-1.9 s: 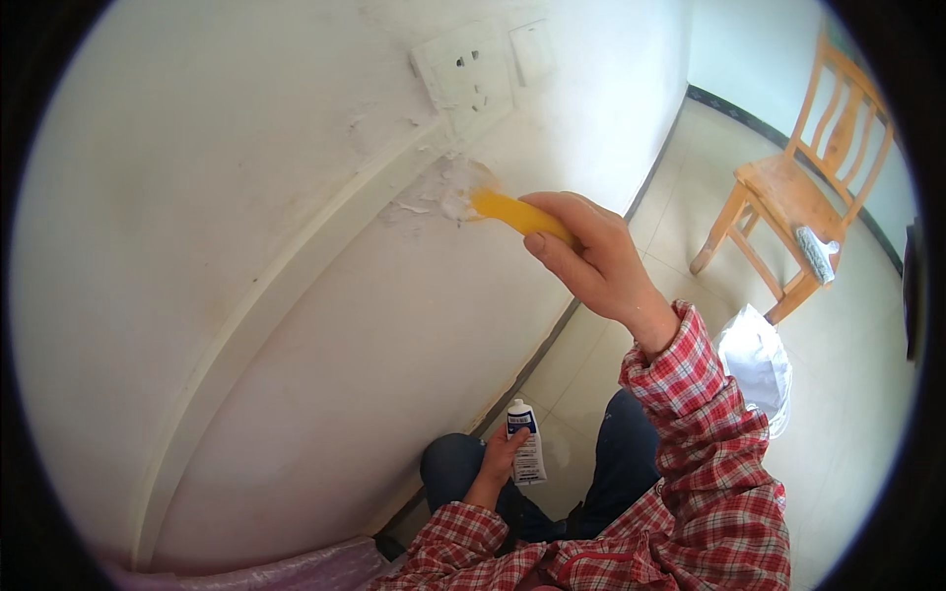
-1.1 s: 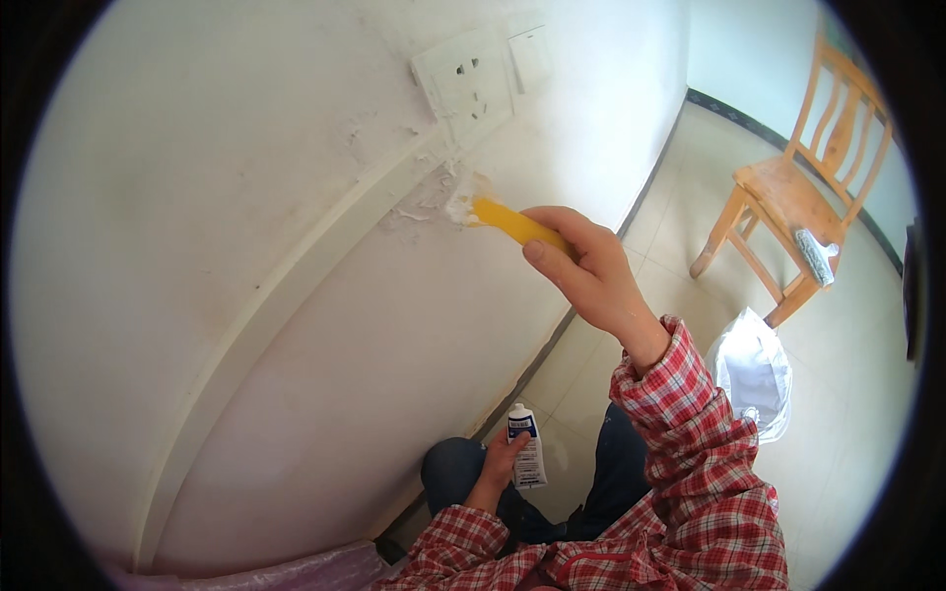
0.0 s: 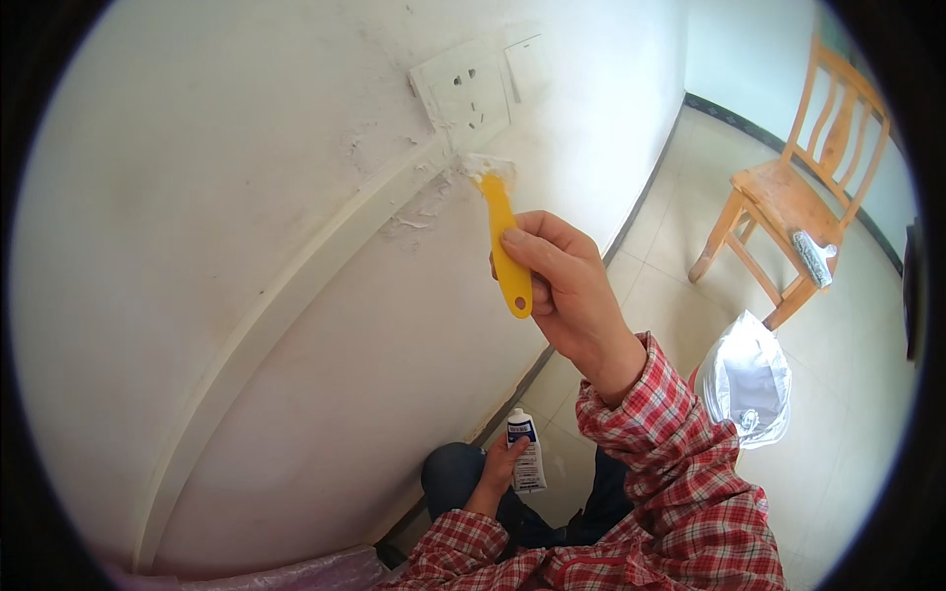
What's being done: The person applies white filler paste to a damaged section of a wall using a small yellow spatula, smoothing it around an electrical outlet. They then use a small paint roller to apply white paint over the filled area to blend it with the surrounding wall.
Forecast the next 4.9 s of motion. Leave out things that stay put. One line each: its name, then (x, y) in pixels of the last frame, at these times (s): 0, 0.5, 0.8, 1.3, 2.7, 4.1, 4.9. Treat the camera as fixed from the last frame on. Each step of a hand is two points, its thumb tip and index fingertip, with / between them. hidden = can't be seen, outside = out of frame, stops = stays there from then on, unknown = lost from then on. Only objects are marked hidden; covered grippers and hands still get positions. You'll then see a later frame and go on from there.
small yellow spatula: (503, 229) (490, 247) (490, 241) (474, 262) (465, 253) (505, 234) (469, 272)
right hand: (513, 232)/(500, 237) (500, 250)/(489, 257) (502, 247)/(487, 250) (483, 270)/(468, 274) (475, 260)/(457, 267) (529, 215)/(508, 235) (486, 271)/(470, 281)

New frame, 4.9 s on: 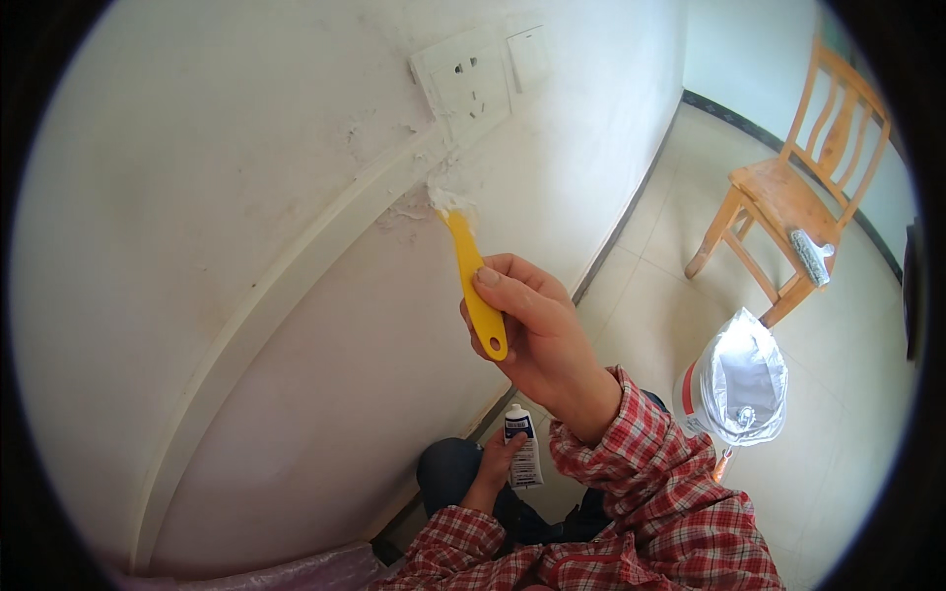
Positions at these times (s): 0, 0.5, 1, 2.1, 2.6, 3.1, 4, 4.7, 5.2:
small yellow spatula: (469, 266) (463, 262) (479, 245) (518, 230) (496, 241) (450, 257) (440, 302) (394, 301) (460, 288)
white and blue filler paste tube: (522, 446) (521, 446) (523, 446) (522, 446) (522, 447) (522, 447) (521, 468) (522, 458) (522, 451)
right hand: (487, 265)/(470, 274) (480, 263)/(459, 274) (498, 231)/(478, 246) (538, 225)/(517, 235) (513, 241)/(490, 252) (465, 258)/(443, 273) (457, 308)/(432, 326) (406, 305)/(389, 317) (478, 293)/(453, 304)

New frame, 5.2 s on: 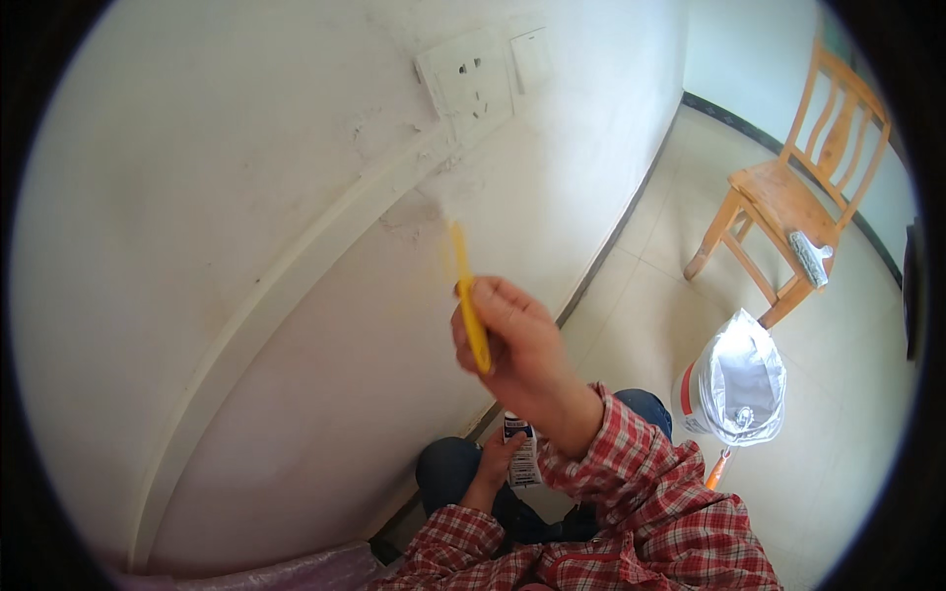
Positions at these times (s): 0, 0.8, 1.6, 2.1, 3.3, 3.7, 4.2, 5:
small yellow spatula: (464, 281) (436, 252) (496, 229) (438, 241) (435, 256) (393, 317) (442, 303) (460, 197)
right hand: (483, 285)/(457, 297) (447, 259)/(423, 274) (509, 234)/(489, 248) (449, 244)/(428, 260) (444, 262)/(422, 279) (412, 317)/(395, 338) (460, 309)/(441, 326) (482, 211)/(429, 232)

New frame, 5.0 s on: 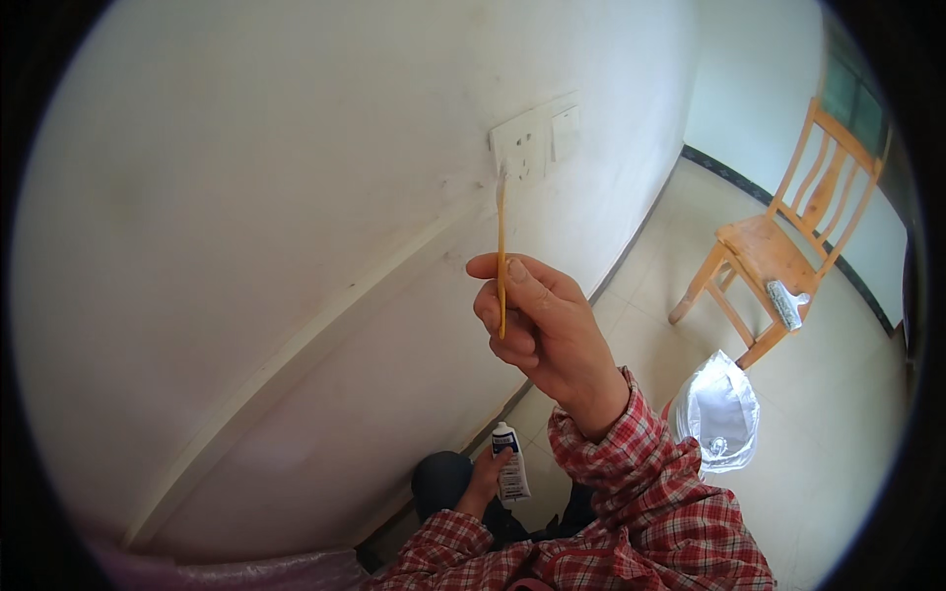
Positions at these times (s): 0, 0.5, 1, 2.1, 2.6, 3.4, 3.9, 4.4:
small yellow spatula: (501, 247) (491, 217) (456, 227) (511, 222) (464, 234) (468, 236) (431, 277) (424, 253)
right hand: (517, 259)/(475, 269) (497, 220)/(471, 248) (455, 239)/(451, 272) (511, 277)/(510, 220) (465, 280)/(472, 222) (471, 286)/(479, 231) (448, 326)/(445, 267) (436, 311)/(437, 260)

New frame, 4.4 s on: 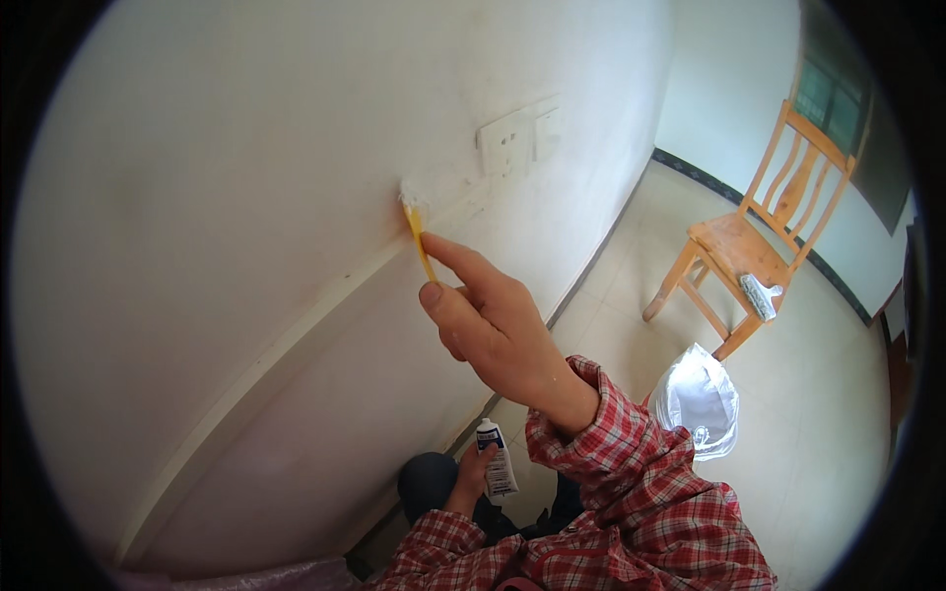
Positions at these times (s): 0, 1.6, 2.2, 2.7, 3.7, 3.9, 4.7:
small yellow spatula: (418, 241) (446, 221) (470, 189) (526, 83) (491, 54) (432, 149) (520, 101)
right hand: (431, 296)/(429, 248) (453, 260)/(452, 232) (473, 236)/(476, 204) (534, 129)/(532, 101) (489, 86)/(493, 64) (469, 173)/(457, 120) (518, 149)/(527, 102)

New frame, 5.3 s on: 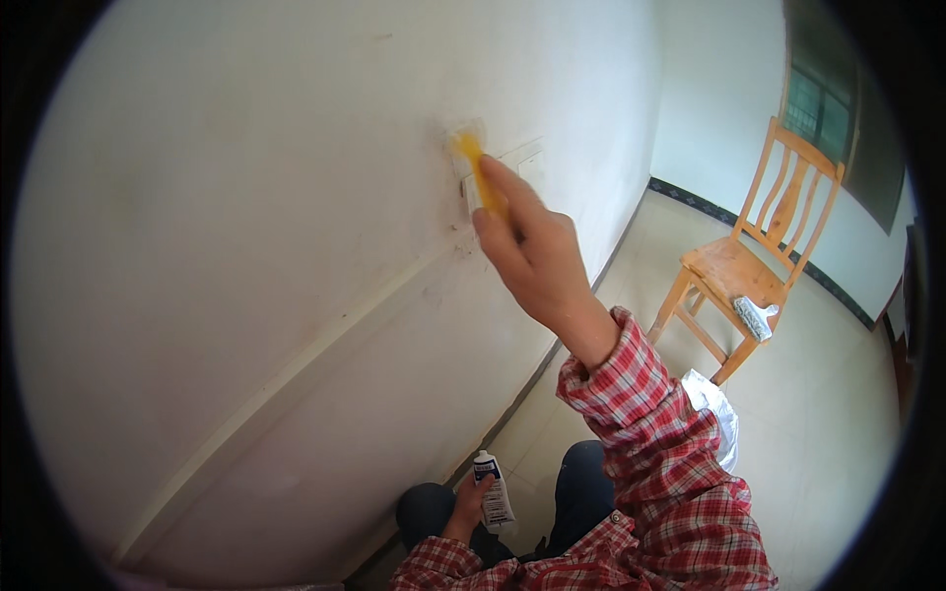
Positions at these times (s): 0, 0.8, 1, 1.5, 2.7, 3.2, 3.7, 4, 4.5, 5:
small yellow spatula: (482, 174) (540, 296) (532, 282) (499, 129) (493, 131) (504, 121) (644, 308) (597, 408) (588, 415) (569, 422)
white and blue filler paste tube: (492, 489) (488, 491) (492, 488) (493, 489) (493, 487) (493, 487) (490, 493) (486, 498) (501, 472) (504, 468)
left hand: (489, 477)/(491, 475) (486, 478)/(489, 476) (489, 477)/(491, 475) (490, 476)/(493, 475) (489, 475)/(491, 472) (488, 475)/(491, 471) (487, 479)/(489, 472) (483, 483)/(485, 478) (490, 458)/(494, 451) (493, 455)/(492, 441)
right hand: (481, 220)/(489, 165) (565, 306)/(538, 305) (569, 290)/(524, 285) (507, 160)/(500, 141) (499, 167)/(507, 134) (500, 161)/(513, 127) (627, 343)/(635, 316) (608, 411)/(612, 400) (597, 428)/(592, 423) (583, 437)/(579, 419)

